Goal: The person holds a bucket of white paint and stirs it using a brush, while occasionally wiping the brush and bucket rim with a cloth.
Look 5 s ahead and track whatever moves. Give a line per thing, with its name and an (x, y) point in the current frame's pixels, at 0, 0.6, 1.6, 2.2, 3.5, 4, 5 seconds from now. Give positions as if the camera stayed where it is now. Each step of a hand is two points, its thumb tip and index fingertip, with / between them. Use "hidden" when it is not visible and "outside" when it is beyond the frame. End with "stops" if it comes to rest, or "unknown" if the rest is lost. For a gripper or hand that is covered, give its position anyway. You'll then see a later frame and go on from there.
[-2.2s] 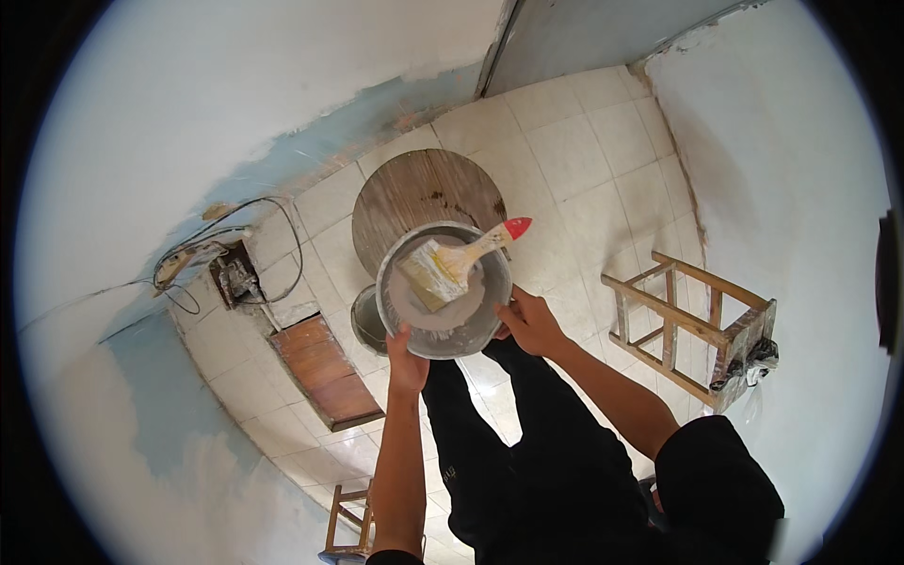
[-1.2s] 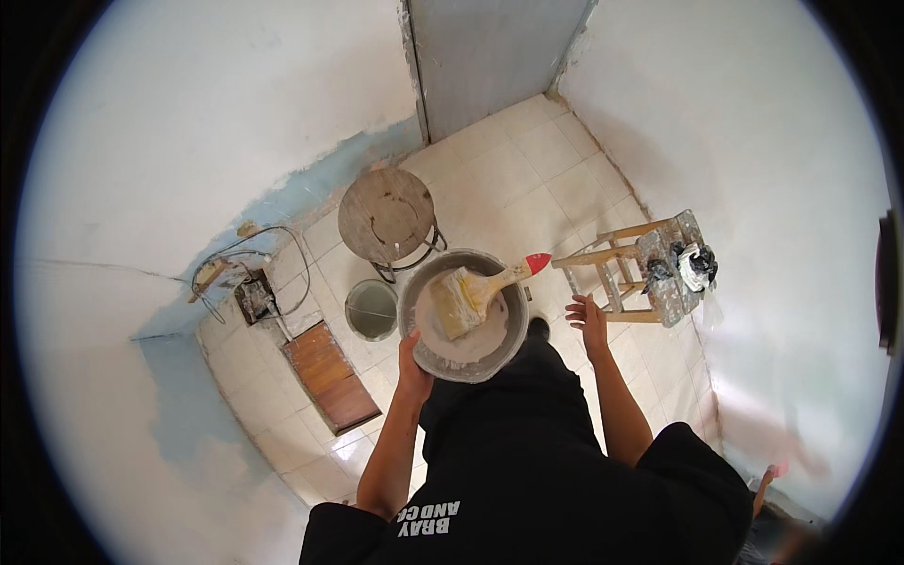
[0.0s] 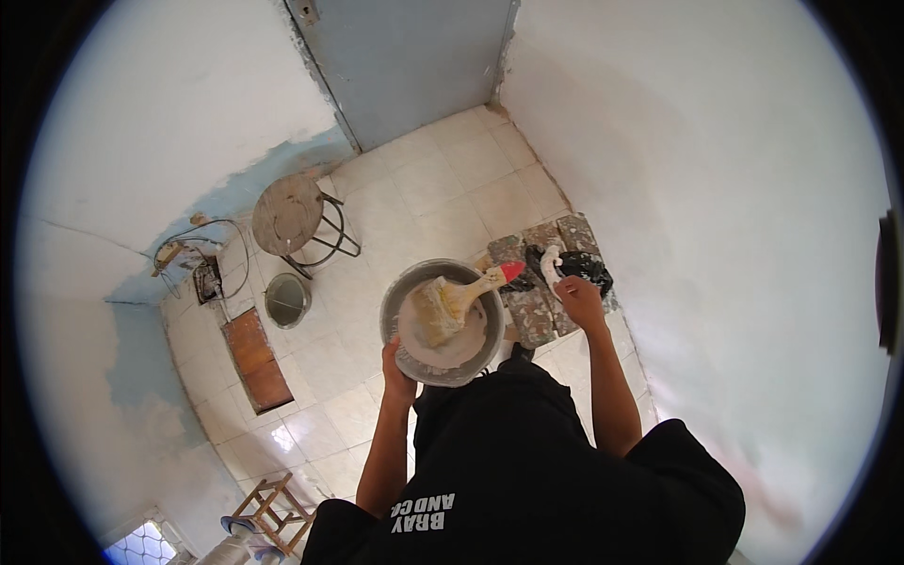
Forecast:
round metal paint basin: (442, 322) (500, 338) (505, 331) (501, 346) (512, 316) (545, 308) (587, 297)
paintbrush with red-tipped handle: (459, 298) (512, 317) (518, 312) (514, 325) (526, 298) (556, 293) (580, 283)
bundle of white and black plastic bags: (575, 273) (566, 276) (573, 278) (572, 279) (646, 261) (659, 255) (607, 309)
left hand: (394, 337)/(416, 323) (475, 367)/(483, 347) (480, 353)/(484, 339) (479, 366)/(482, 352) (484, 336)/(488, 333) (518, 323)/(515, 315) (593, 321)/(573, 297)
right hand: (556, 286)/(559, 286) (540, 280)/(545, 262) (556, 283)/(557, 268) (555, 280)/(555, 268) (651, 248)/(644, 249) (662, 241)/(657, 242) (594, 323)/(584, 318)

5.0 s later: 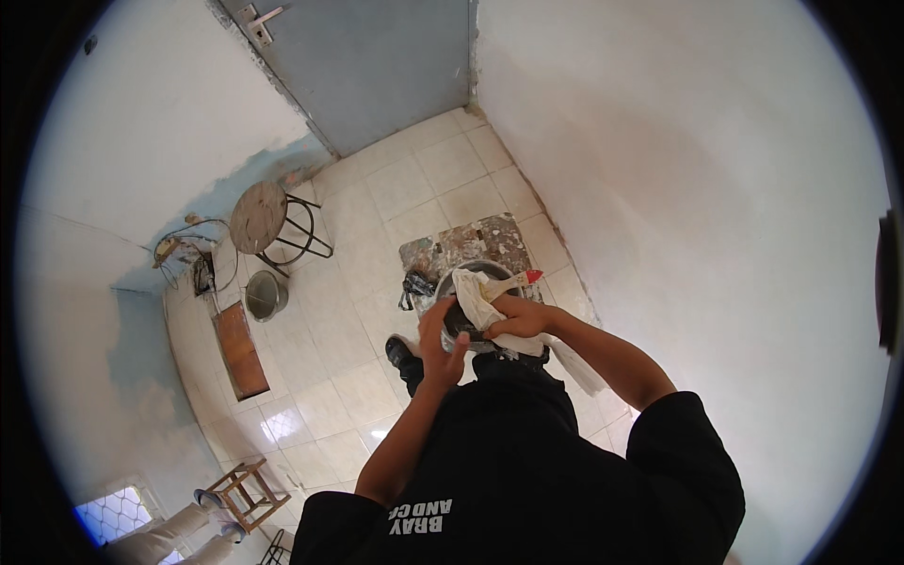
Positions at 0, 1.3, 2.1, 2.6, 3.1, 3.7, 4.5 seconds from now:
bundle of white and black plastic bags: (497, 319) (514, 317) (541, 349) (540, 336) stops
left hand: (468, 332)/(451, 303) (496, 276)/(505, 297) (492, 328)/(504, 326) (517, 318)/(515, 314) (528, 315)/(529, 315) (521, 310)/(522, 306) (506, 309)/(515, 311)
right hand: (486, 335)/(484, 328) (517, 354)/(502, 306) (557, 362)/(544, 345) (546, 341)/(542, 330) (545, 334)/(546, 322) (545, 332)/(543, 326) (547, 338)/(549, 329)

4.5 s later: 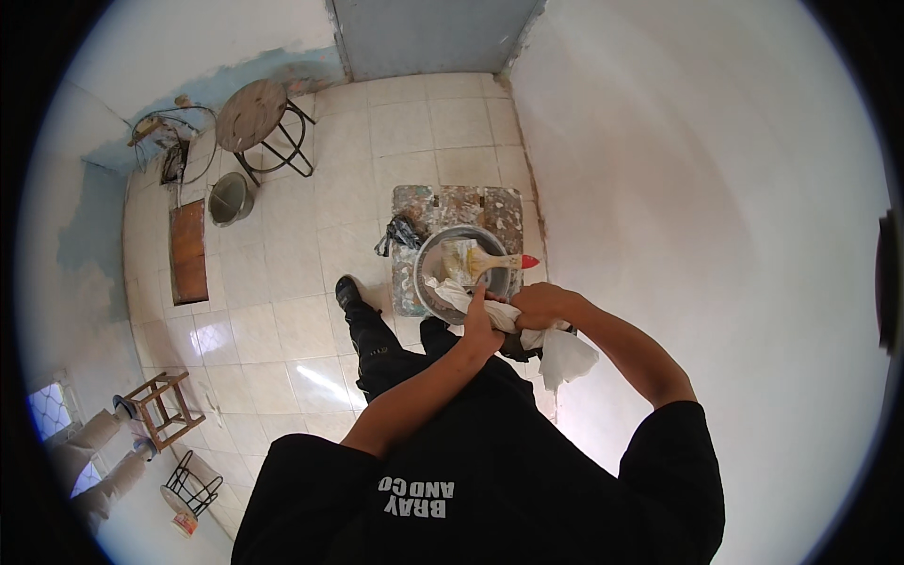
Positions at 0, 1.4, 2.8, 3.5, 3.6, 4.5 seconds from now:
left hand: (487, 285)/(495, 291) (463, 283)/(471, 300) (464, 268)/(466, 291) (501, 280)/(508, 282) (517, 288)/(520, 287) (511, 288)/(528, 293)
right hand: (522, 328)/(524, 320) (520, 332)/(522, 325) (539, 328)/(536, 321) (537, 322)/(530, 311) (533, 318)/(528, 307) (525, 330)/(515, 295)

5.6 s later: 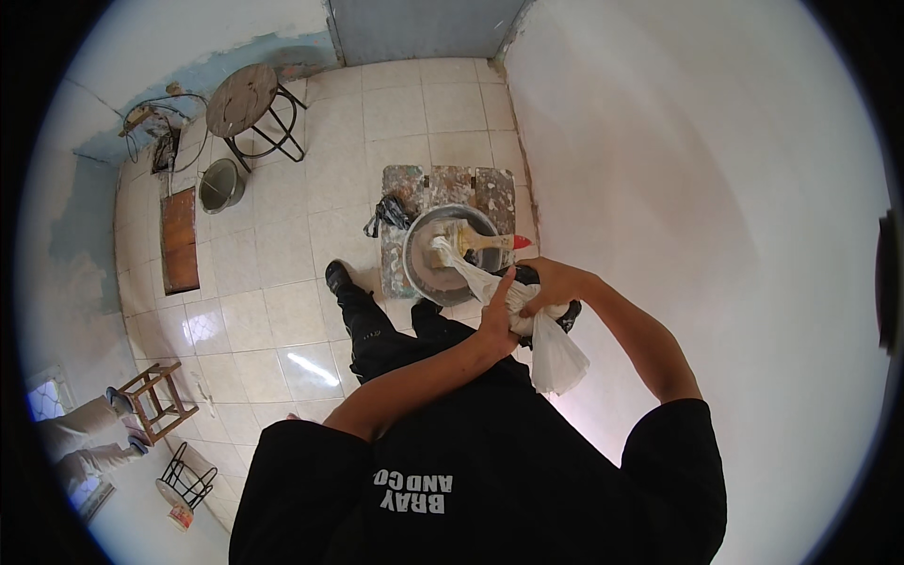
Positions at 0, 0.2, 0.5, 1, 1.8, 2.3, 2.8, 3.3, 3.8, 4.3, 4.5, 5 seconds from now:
bundle of white and black plastic bags: (523, 301) (523, 301) (521, 297) (512, 287) (519, 293) (510, 285) (507, 274) (496, 276) stops
left hand: (511, 271)/(531, 276) (520, 274)/(531, 279) (522, 274)/(527, 280) (523, 266)/(527, 267) (532, 288)/(529, 283) (532, 287)/(527, 280) (485, 250)/(507, 245) (489, 251)/(495, 251) (489, 255)/(487, 258) (476, 245)/(484, 245) (477, 250)/(481, 249) (483, 258)/(482, 259)
right hand: (526, 319)/(513, 278) (528, 314)/(512, 279) (523, 306)/(507, 274) (524, 303)/(504, 273) (491, 299)/(495, 267) (495, 285)/(480, 257) (503, 278)/(487, 257) (498, 285)/(485, 264) (496, 288)/(487, 266) (499, 288)/(494, 266) (494, 291)/(493, 268) (499, 292)/(496, 274)

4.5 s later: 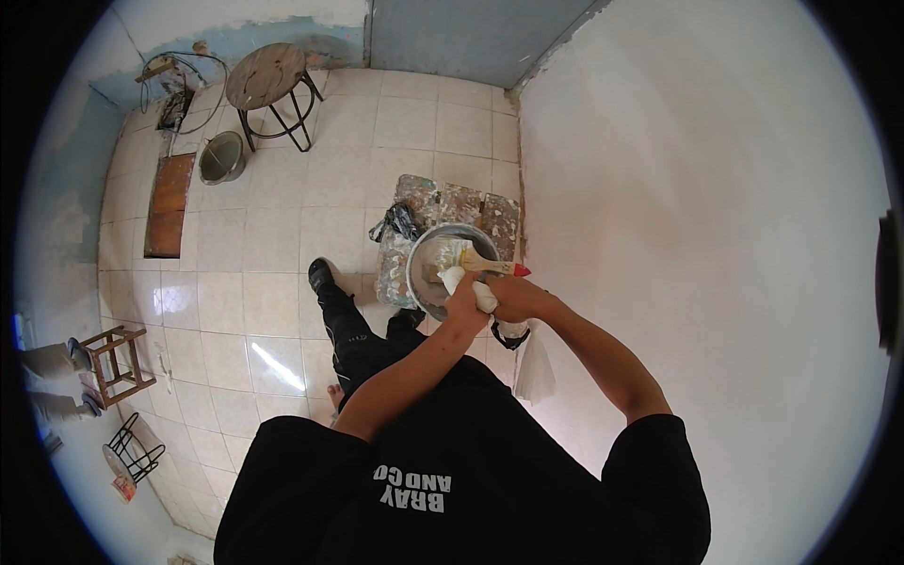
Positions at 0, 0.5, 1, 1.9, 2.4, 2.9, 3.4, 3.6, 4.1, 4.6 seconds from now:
left hand: (476, 271)/(478, 271) (479, 280)/(477, 281) (481, 277)/(480, 279) (475, 273)/(477, 274) (473, 265)/(478, 273) (458, 271)/(461, 273) (468, 274)/(472, 275) (482, 270)/(483, 270) (486, 277)/(486, 273) (428, 285)/(420, 262)
right hand: (488, 313)/(489, 291) (491, 314)/(490, 297) (492, 314)/(484, 293) (489, 311)/(477, 283) (497, 309)/(483, 281) (491, 307)/(488, 287) (492, 306)/(487, 284) (498, 304)/(490, 279) (495, 300)/(488, 275) (502, 299)/(493, 271)

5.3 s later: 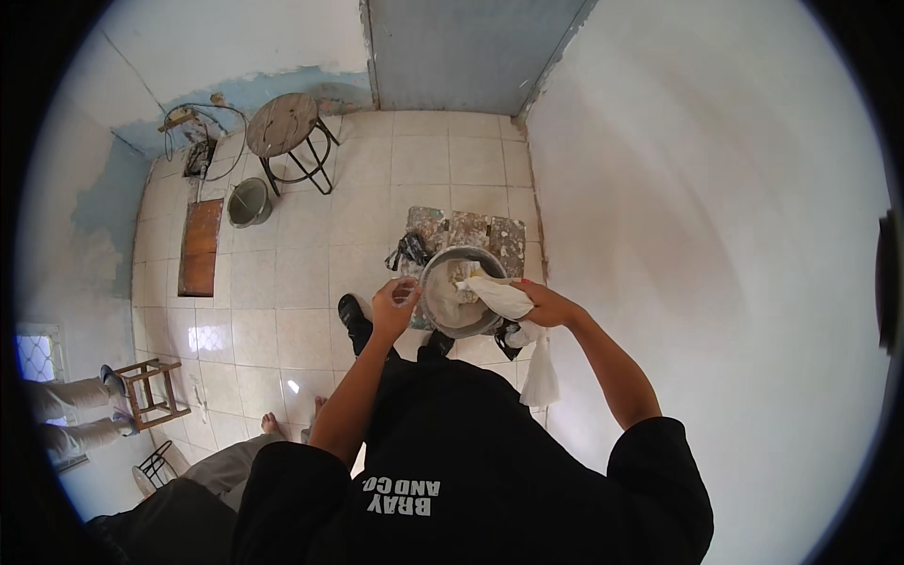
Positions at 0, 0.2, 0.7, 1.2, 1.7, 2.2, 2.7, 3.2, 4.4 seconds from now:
round metal paint basin: (462, 291) (462, 291) (462, 291) (462, 291) (461, 289) (450, 270) (449, 265) (408, 252) (348, 251)
paintbrush with red-tipped handle: (472, 277) (472, 277) (472, 277) (482, 278) (482, 275) (473, 255) (470, 249) (426, 230) (359, 222)
bundle of white and black plastic bags: (508, 302) (503, 304) (509, 307) (510, 311) (514, 312) (508, 303) (501, 302) (504, 291) (470, 269)
left hand: (420, 289)/(413, 282) (419, 290)/(412, 282) (432, 309)/(416, 290) (436, 313)/(423, 290) (431, 313)/(426, 296) (418, 296)/(414, 281) (416, 293)/(410, 277) (383, 285)/(379, 274) (332, 292)/(328, 282)
right hand: (511, 316)/(497, 291) (507, 318)/(491, 293) (518, 324)/(504, 303) (517, 327)/(508, 307) (520, 328)/(513, 307) (515, 321)/(508, 301) (512, 317)/(502, 299) (513, 309)/(507, 289) (457, 282)/(449, 273)

